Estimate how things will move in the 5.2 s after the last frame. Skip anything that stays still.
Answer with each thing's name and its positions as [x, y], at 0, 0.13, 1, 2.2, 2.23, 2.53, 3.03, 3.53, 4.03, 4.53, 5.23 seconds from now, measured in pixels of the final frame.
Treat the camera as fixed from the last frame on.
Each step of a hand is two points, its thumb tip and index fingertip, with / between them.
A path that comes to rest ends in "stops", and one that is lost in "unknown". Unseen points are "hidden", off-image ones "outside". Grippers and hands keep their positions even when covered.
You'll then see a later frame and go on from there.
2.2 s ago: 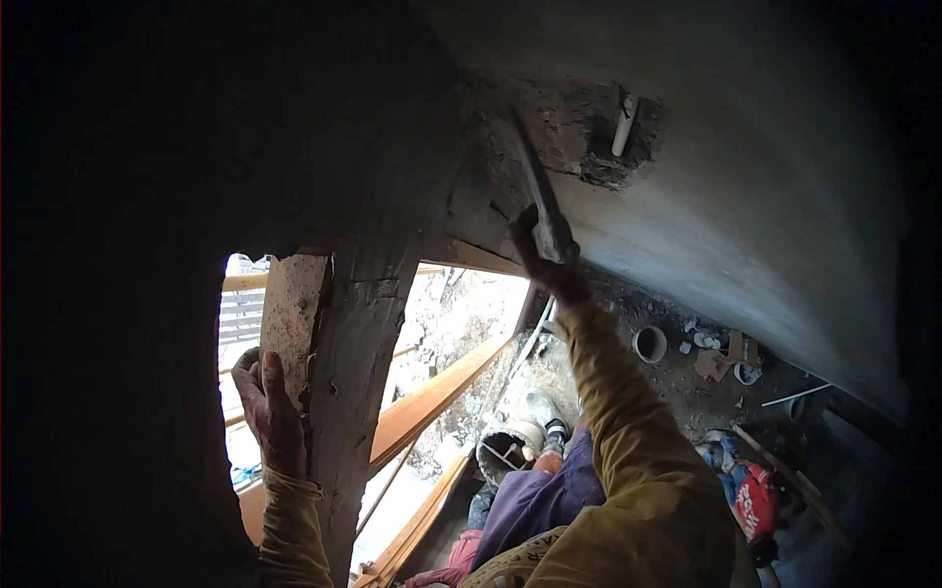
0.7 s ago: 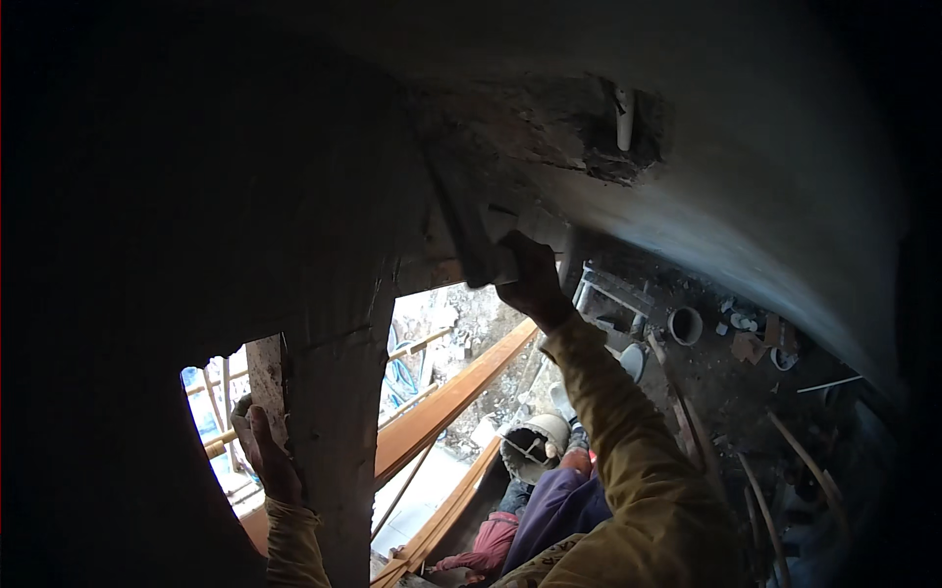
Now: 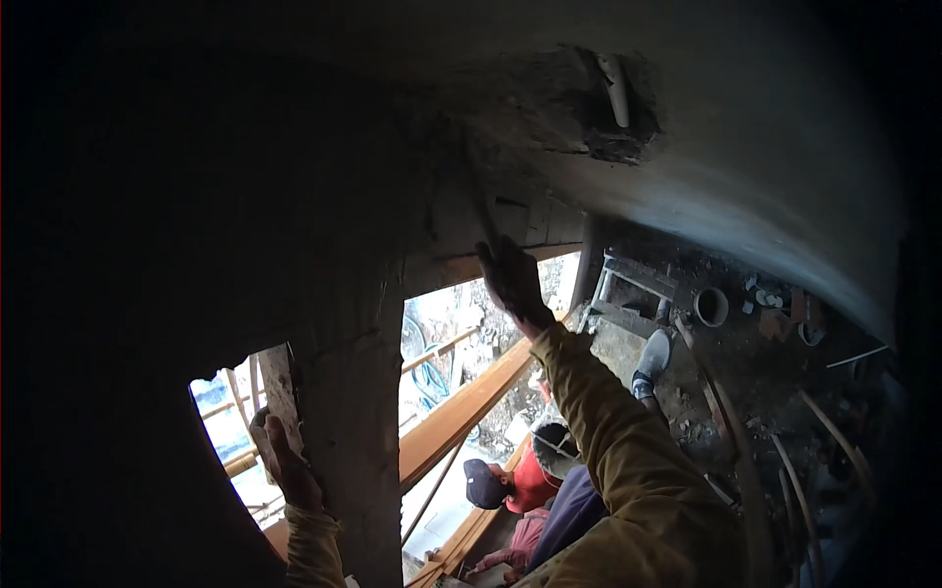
metal hatchet: [481, 213] [438, 251] [420, 266] [481, 212] [478, 213] [493, 207] [519, 212] [508, 199] [517, 219] [451, 139] [532, 101]
left hand: [267, 420]/[277, 405] [267, 422]/[277, 406] [265, 423]/[277, 406] [262, 424]/[275, 405] [261, 424]/[275, 405] [263, 427]/[275, 406] [260, 430]/[271, 405] [267, 423]/[277, 406] [279, 410]/[289, 394] [281, 403]/[293, 393] [283, 401]/[287, 390]
right hand: [476, 247]/[488, 251] [467, 257]/[476, 250] [450, 261]/[460, 251] [470, 252]/[478, 254] [471, 249]/[479, 251] [479, 247]/[487, 253] [497, 250]/[503, 257] [502, 245]/[510, 252] [518, 270]/[538, 269] [443, 207]/[467, 209] [481, 228]/[481, 223]

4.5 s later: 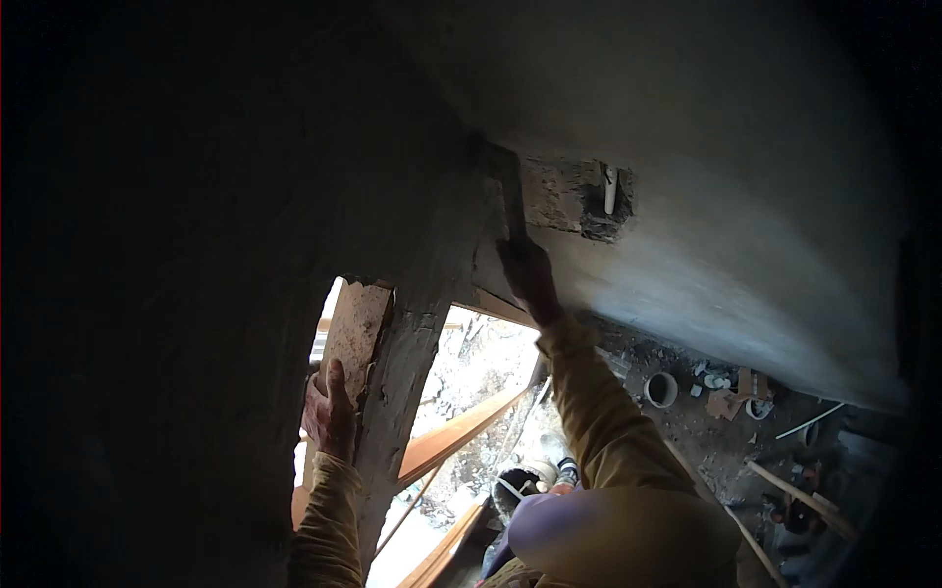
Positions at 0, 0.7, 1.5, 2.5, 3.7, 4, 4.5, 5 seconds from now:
metal hatchet: [512, 198] [572, 185] [509, 207] [505, 184] [637, 136] [537, 170] [544, 174] [532, 195]
right hand: [498, 239]/[509, 247] [530, 250]/[526, 250] [497, 249]/[502, 248] [519, 228]/[531, 227] [579, 184]/[579, 203] [543, 214]/[556, 208] [552, 211]/[556, 206] [538, 227]/[544, 234]

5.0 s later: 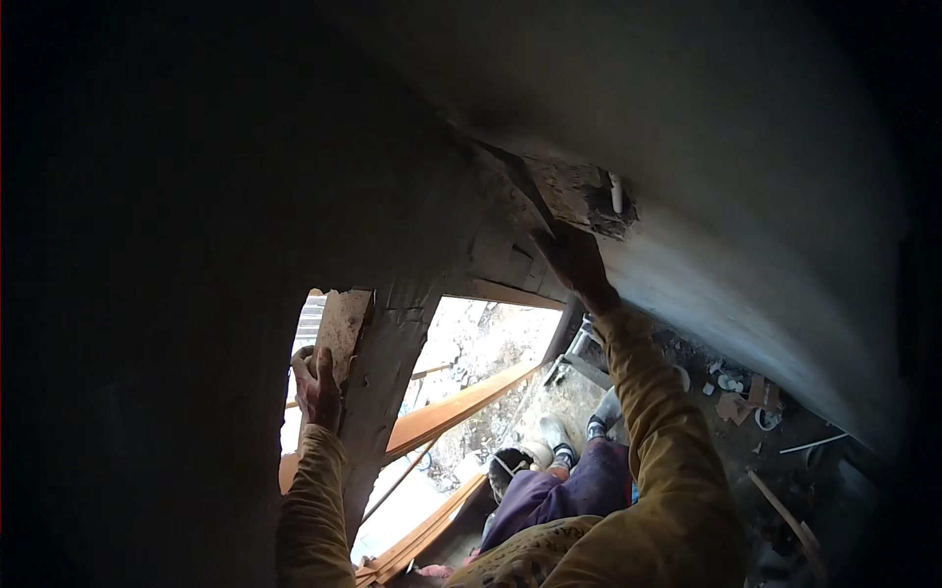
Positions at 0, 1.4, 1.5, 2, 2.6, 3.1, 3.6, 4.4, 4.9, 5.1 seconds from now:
metal hatchet: [530, 191] [508, 192] [535, 184] [555, 194] [529, 194] [480, 179] [479, 177] [697, 135] [575, 73] [540, 114]
right hand: [533, 226]/[541, 232] [491, 241]/[501, 256] [502, 245]/[504, 259] [498, 249]/[507, 266] [522, 250]/[528, 243] [455, 216]/[469, 231] [464, 217]/[476, 233] [465, 195]/[471, 224] [454, 209]/[471, 238] [424, 201]/[444, 224]

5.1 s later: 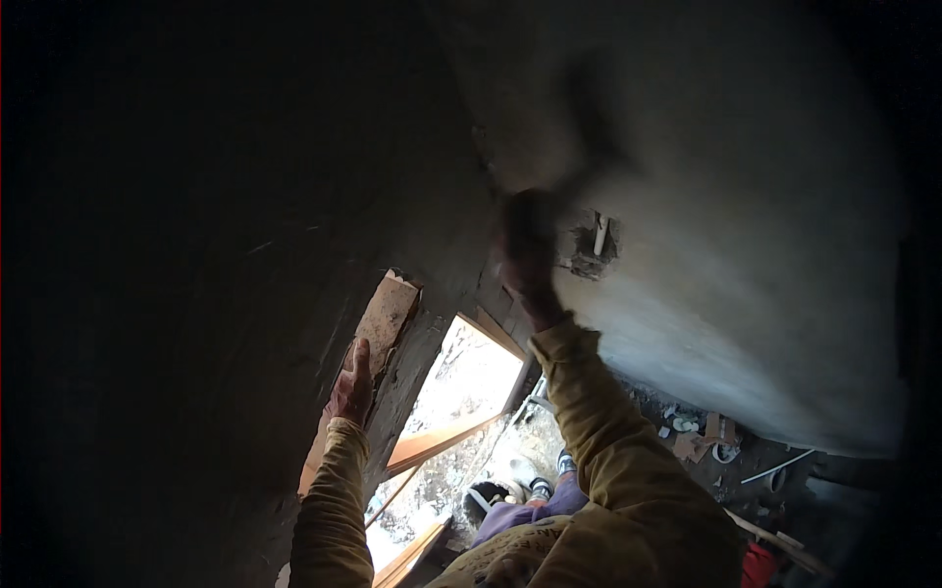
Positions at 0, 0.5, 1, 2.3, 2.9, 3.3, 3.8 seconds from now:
metal hatchet: [592, 165] [629, 180] [630, 196] [643, 192] [532, 190] [528, 187] [539, 200]
right hand: [505, 210]/[516, 228] [509, 197]/[514, 207] [506, 206]/[508, 216] [558, 194]/[556, 198] [536, 220]/[543, 221] [534, 228]/[545, 229] [542, 232]/[545, 231]

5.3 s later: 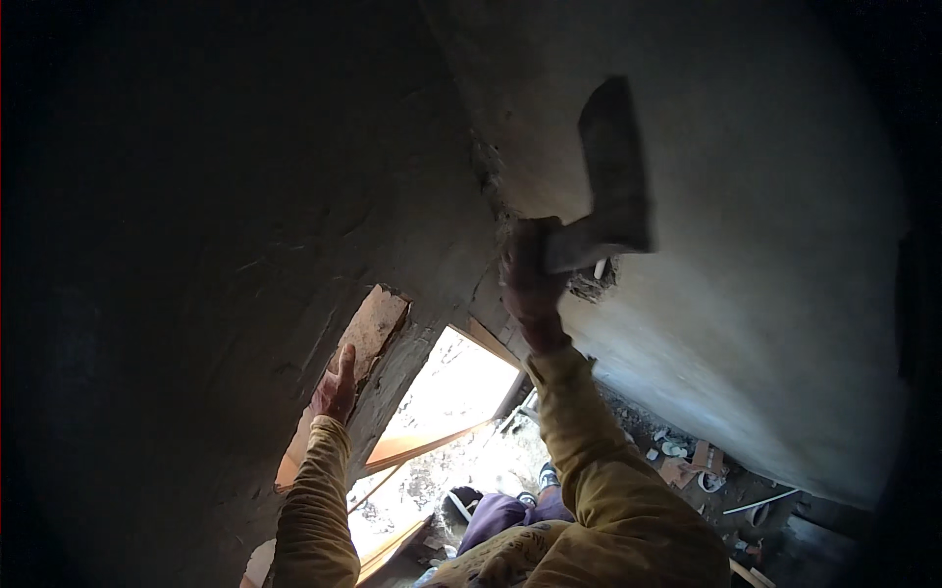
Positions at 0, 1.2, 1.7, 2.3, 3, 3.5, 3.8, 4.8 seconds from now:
metal hatchet: [603, 223] [502, 199] [490, 194] [505, 208] [516, 213] [503, 177] [556, 154] [470, 161]
left hand: [350, 348]/[318, 346] [357, 348]/[342, 339] [358, 348]/[348, 341] [360, 347]/[351, 336] [356, 345]/[351, 330] [362, 347]/[365, 340] [360, 345]/[347, 349] [361, 345]/[335, 349]
right hand: [507, 223]/[508, 244] [476, 223]/[486, 248] [465, 218]/[479, 240] [478, 230]/[492, 255] [490, 237]/[504, 264] [472, 197]/[493, 231] [499, 160]/[497, 203] [442, 179]/[459, 206]

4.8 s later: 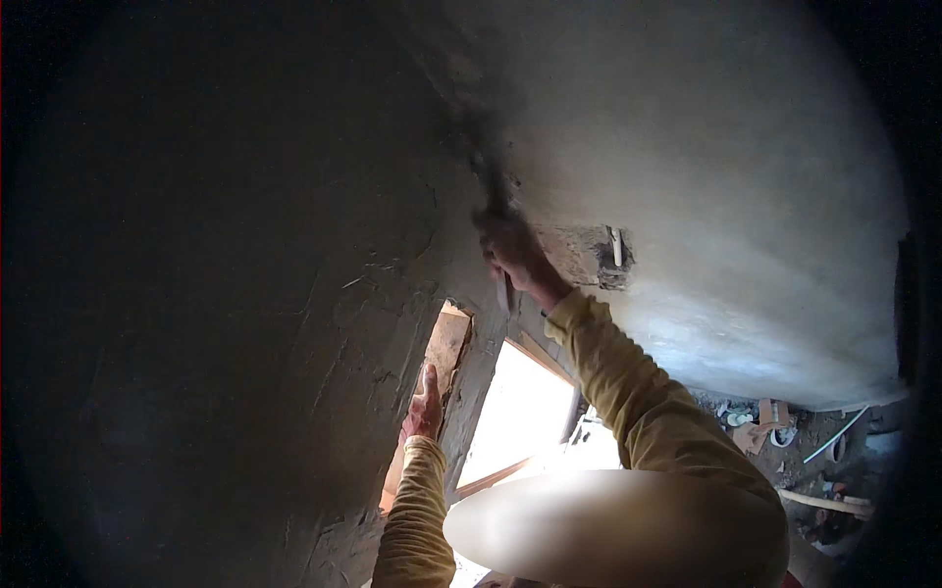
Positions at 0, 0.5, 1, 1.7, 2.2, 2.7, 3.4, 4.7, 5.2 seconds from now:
metal hatchet: [495, 184] [490, 192] [494, 189] [522, 168] [544, 155] [559, 176] [517, 178] [532, 165] [543, 154]
right hand: [477, 203]/[495, 220] [476, 222]/[489, 232] [479, 227]/[489, 236] [501, 211]/[517, 225] [506, 211]/[515, 223] [498, 213]/[511, 220] [530, 213]/[538, 216] [540, 207]/[552, 214] [547, 203]/[559, 215]

